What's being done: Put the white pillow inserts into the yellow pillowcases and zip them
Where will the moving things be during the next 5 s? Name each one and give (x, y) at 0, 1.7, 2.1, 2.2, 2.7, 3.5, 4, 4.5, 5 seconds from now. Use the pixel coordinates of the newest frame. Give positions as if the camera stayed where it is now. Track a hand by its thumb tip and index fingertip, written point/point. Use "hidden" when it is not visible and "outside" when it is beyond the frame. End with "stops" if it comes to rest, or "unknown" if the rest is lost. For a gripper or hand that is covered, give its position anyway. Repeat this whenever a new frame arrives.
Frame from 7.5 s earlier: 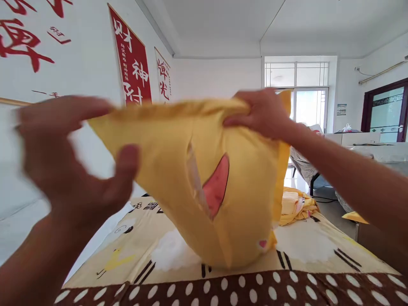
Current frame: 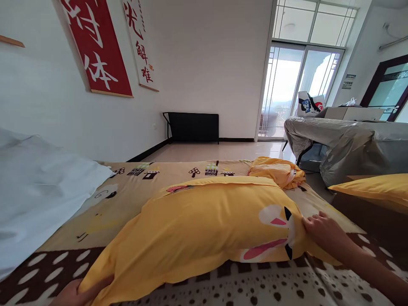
yellow pillow with rabbit print: (201, 229) (203, 231) (200, 228) (199, 228) (201, 224) (213, 215) (212, 220) (212, 221) (211, 225)
right hand: (312, 225)/(308, 230) (317, 234)/(314, 238) (299, 235)/(298, 241) (303, 233)/(304, 240) (303, 222)/(311, 231) (305, 222)/(305, 231) (305, 231)/(303, 231) (310, 232)/(315, 238) (310, 242)/(317, 243)

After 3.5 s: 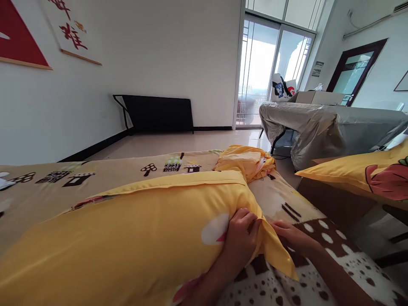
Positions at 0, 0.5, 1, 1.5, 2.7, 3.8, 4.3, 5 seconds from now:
yellow pillow with rabbit print: (137, 242) (143, 246) (143, 246) (144, 251) stops
left hand: (259, 219)/(257, 232) (261, 233)/(260, 233) (265, 238)/(263, 235) (271, 245)/(267, 242) (269, 248)/(267, 244) (269, 241)/(266, 241) (269, 234)/(269, 242) (270, 235)/(269, 241)
right hand: (267, 224)/(268, 233) (267, 235)/(266, 234) (272, 235)/(278, 240) (272, 248)/(279, 246) (267, 238)/(277, 243) (273, 242)/(276, 246) (271, 238)/(279, 246) (271, 243)/(278, 245)

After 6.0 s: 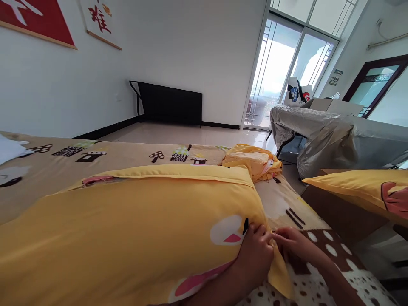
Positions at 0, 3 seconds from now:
yellow pillow with rabbit print: (148, 235) (151, 262)
left hand: (275, 256)/(269, 255) outside
right hand: (270, 235)/(276, 246) (268, 202)/(263, 200)

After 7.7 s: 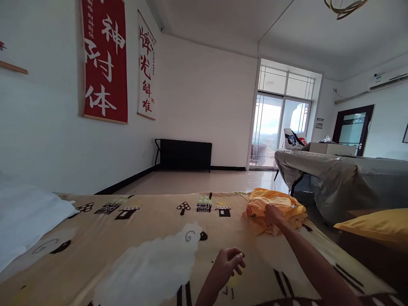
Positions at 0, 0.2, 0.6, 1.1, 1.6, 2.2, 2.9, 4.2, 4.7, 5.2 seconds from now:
empty yellow pillowcase: (274, 209) (271, 207) (266, 231) (256, 249) (244, 262) outside outside outside outside outside
left hand: (243, 255)/(244, 260) (242, 250)/(245, 255) (227, 232)/(238, 229) (196, 227)/(192, 222) (199, 240)/(189, 239) outside (199, 264)/(183, 253) unknown
right hand: (260, 203)/(261, 198) (268, 178)/(269, 180) (239, 270)/(239, 279) (266, 288)/(266, 287) (270, 255)/(279, 266) outside (366, 238)/(349, 227) unknown

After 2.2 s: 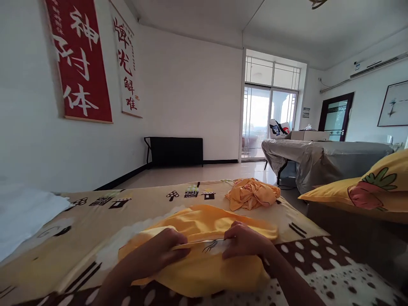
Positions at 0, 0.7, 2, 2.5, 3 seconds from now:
empty yellow pillowcase: (203, 248) (211, 237) outside outside outside
left hand: (187, 247)/(178, 257) (153, 208)/(149, 209) outside outside outside
right hand: (224, 261)/(229, 249) (280, 192)/(270, 186) outside outside outside

